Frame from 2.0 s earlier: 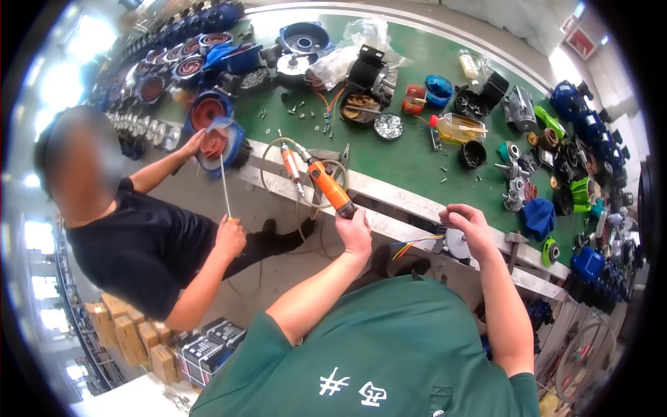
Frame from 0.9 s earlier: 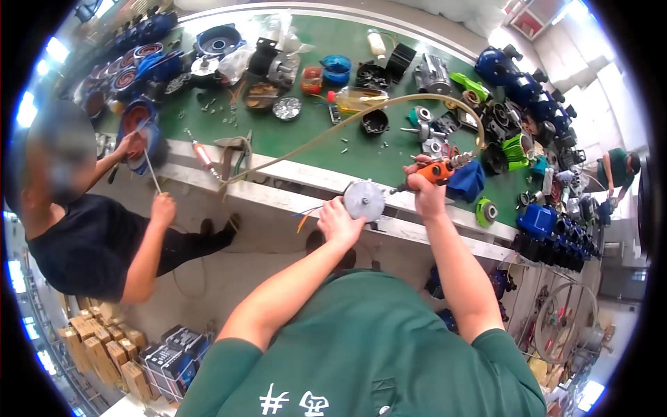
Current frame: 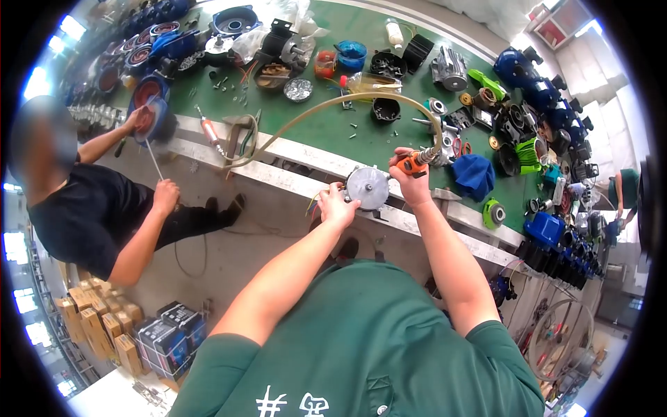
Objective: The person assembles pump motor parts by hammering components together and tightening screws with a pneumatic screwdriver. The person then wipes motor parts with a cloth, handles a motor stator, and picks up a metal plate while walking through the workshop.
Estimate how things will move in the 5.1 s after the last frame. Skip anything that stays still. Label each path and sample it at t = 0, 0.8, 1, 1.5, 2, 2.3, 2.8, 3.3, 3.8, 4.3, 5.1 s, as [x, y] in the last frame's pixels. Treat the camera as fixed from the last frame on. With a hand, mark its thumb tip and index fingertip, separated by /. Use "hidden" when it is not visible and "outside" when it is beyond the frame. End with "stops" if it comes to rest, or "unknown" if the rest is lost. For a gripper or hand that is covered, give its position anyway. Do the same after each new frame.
orange pneumatic screwdriver: [412, 165] [377, 177] [357, 181] [346, 188] [375, 144] [365, 146] [366, 143] [401, 197] [390, 203] [410, 167] [398, 169]
right hand: [391, 168]/[394, 153] [362, 185]/[368, 163] [346, 189]/[348, 171] [341, 196]/[339, 186] [363, 150]/[370, 132] [355, 153]/[359, 138] [355, 150]/[359, 135] [390, 202]/[397, 182] [376, 208]/[380, 192] [396, 166]/[405, 150] [384, 173]/[390, 152]

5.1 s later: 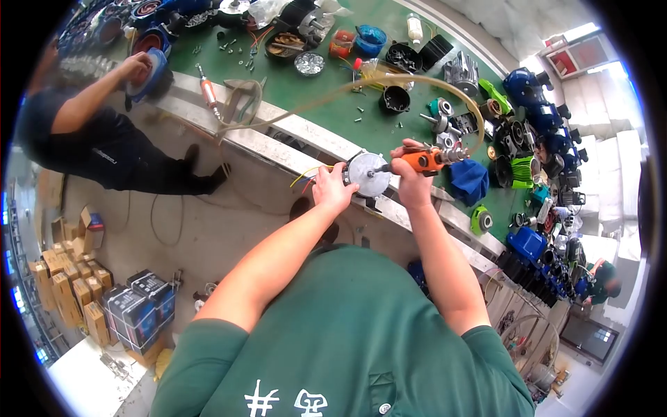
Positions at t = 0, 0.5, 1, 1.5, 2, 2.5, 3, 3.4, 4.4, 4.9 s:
orange pneumatic screwdriver: [420, 162] [366, 174] [375, 153] [302, 113] [277, 94] stops
black finned motor with silver end caps and wires: [366, 175] [361, 180] [356, 185] [366, 176] [363, 179] [355, 175] [365, 180] stops
hammer: [440, 198] [440, 198] [440, 198] [440, 198] [440, 205] [439, 200] [414, 201] [405, 171] [389, 206] [382, 167]
left hand: [356, 188]/[342, 166] [349, 184]/[343, 168] [354, 190]/[344, 163] [315, 143]/[309, 140] [288, 112]/[282, 114] [342, 194]/[355, 156] stops
right hand: [396, 162]/[404, 143] [346, 181]/[346, 164] [350, 168]/[354, 146] [366, 141]/[369, 133] [427, 236]/[434, 235] [418, 211]/[423, 212] [402, 206]/[404, 208] [397, 182]/[402, 182] [385, 213]/[392, 218] [377, 178]/[385, 182]

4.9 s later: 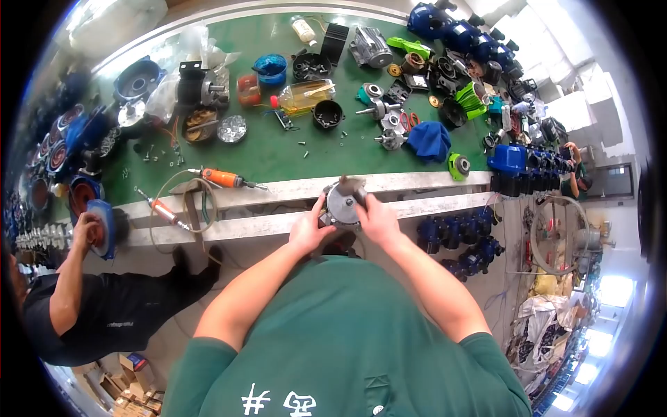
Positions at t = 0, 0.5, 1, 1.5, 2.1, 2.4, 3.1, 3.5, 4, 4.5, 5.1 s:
black finned motor with silver end caps and wires: [343, 204] [346, 203] [348, 205] [342, 192] [331, 194] [329, 197] [332, 197] [341, 195] [331, 197] [335, 192] [334, 191]
hammer: [353, 189] [396, 204] [417, 171] stops
left hand: [334, 230]/[322, 195] [335, 231]/[322, 196] [358, 211]/[360, 201] [348, 186]/[348, 181] [314, 198]/[312, 197] [315, 197]/[313, 198] [315, 195]/[314, 197] [312, 189]/[311, 196] [317, 194]/[313, 193] stops
right hand: [357, 207]/[365, 204] [396, 219]/[404, 218] [408, 202]/[411, 193] [370, 216]/[371, 211] [376, 176]/[376, 172] [362, 183]/[358, 181] [364, 186]/[360, 183] [363, 174]/[360, 181] [329, 190]/[322, 172] [328, 195]/[325, 164] [328, 193]/[324, 165]

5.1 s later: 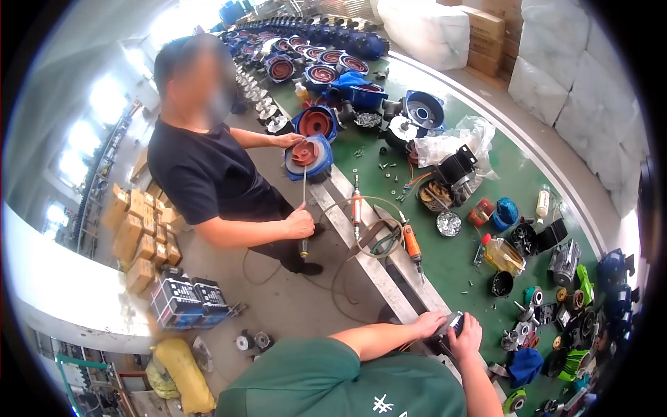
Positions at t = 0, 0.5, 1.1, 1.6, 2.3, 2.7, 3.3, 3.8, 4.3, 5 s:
black finned motor with silver end caps and wires: [448, 330] [448, 330] [459, 338] [458, 339] [455, 339] [458, 338] [459, 337] [462, 328] [441, 320] [436, 333]
left hand: [445, 320]/[444, 319] [443, 322]/[442, 320] [458, 357]/[473, 333] [448, 353]/[471, 338] [449, 356]/[474, 340] [453, 354]/[477, 337] [458, 352]/[468, 348] [439, 331]/[441, 323] [412, 331]/[411, 322] [431, 343]/[444, 337]
right hand: [450, 330]/[468, 314] [450, 331]/[468, 314] [470, 348]/[468, 346] [467, 346]/[464, 344] [464, 348]/[467, 343] [467, 348]/[469, 343] [482, 356]/[469, 354] [455, 385]/[452, 383] [445, 362]/[458, 347] [427, 358]/[432, 357]

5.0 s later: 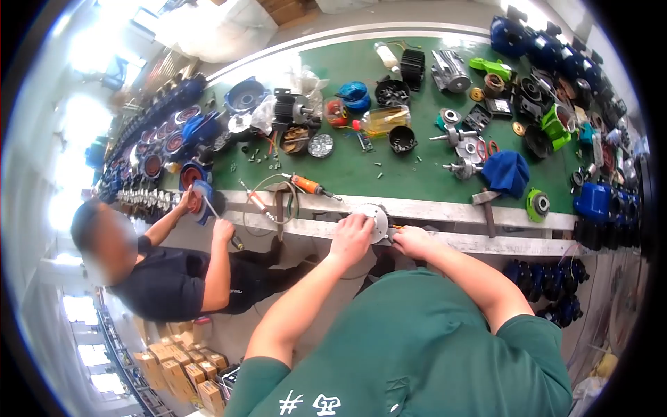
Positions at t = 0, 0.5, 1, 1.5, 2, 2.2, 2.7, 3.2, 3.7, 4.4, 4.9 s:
black finned motor with silver end caps and wires: [371, 224] [373, 225] [370, 224] [369, 223] [368, 229] [368, 231] [368, 236] [369, 223] [358, 233] stops
blue cloth: [505, 172] [505, 172] [506, 171] [511, 182] [377, 218] [372, 209] [375, 216] [394, 198] [377, 207] stops
left hand: [368, 235]/[370, 221] [366, 226]/[363, 222] [366, 229]/[367, 226] [364, 243]/[345, 220] [375, 232]/[367, 208] [371, 245]/[362, 224] [370, 248]/[358, 244] [359, 242]/[337, 222] [361, 244]/[348, 233] [362, 248]/[348, 238] [362, 247]/[349, 239]
right hand: [395, 248]/[401, 244] [395, 247]/[399, 244] [506, 173]/[523, 170] [541, 190]/[538, 184] [372, 237]/[370, 216] [367, 228]/[359, 214] [362, 228]/[364, 225] [403, 188]/[393, 174] [377, 233]/[364, 229] [371, 231]/[366, 228] [367, 236]/[363, 233]

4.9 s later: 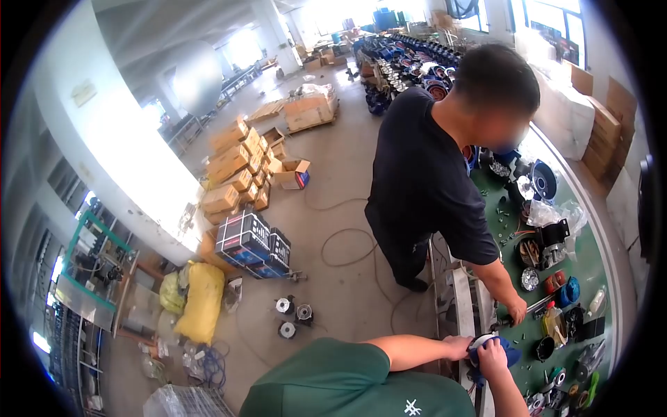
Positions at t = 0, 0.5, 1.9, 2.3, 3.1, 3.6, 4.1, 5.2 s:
black finned motor with silver end caps and wires: [482, 350] [479, 350] [488, 349] [518, 342] [539, 296] [538, 261] [586, 238] [556, 195]
blue cloth: [497, 355] [497, 358] [500, 355] [539, 367] outside outside outside outside
left hand: [468, 355]/[470, 340] [470, 357]/[471, 341] [463, 348]/[467, 343] [514, 343]/[517, 337] [544, 285]/[542, 281] [544, 248]/[541, 247] [582, 220]/[581, 222] [553, 180]/[553, 178]
right hand: [482, 357]/[483, 353] [485, 348]/[489, 344] [492, 350]/[499, 351] [558, 376]/[562, 377] outside outside outside outside

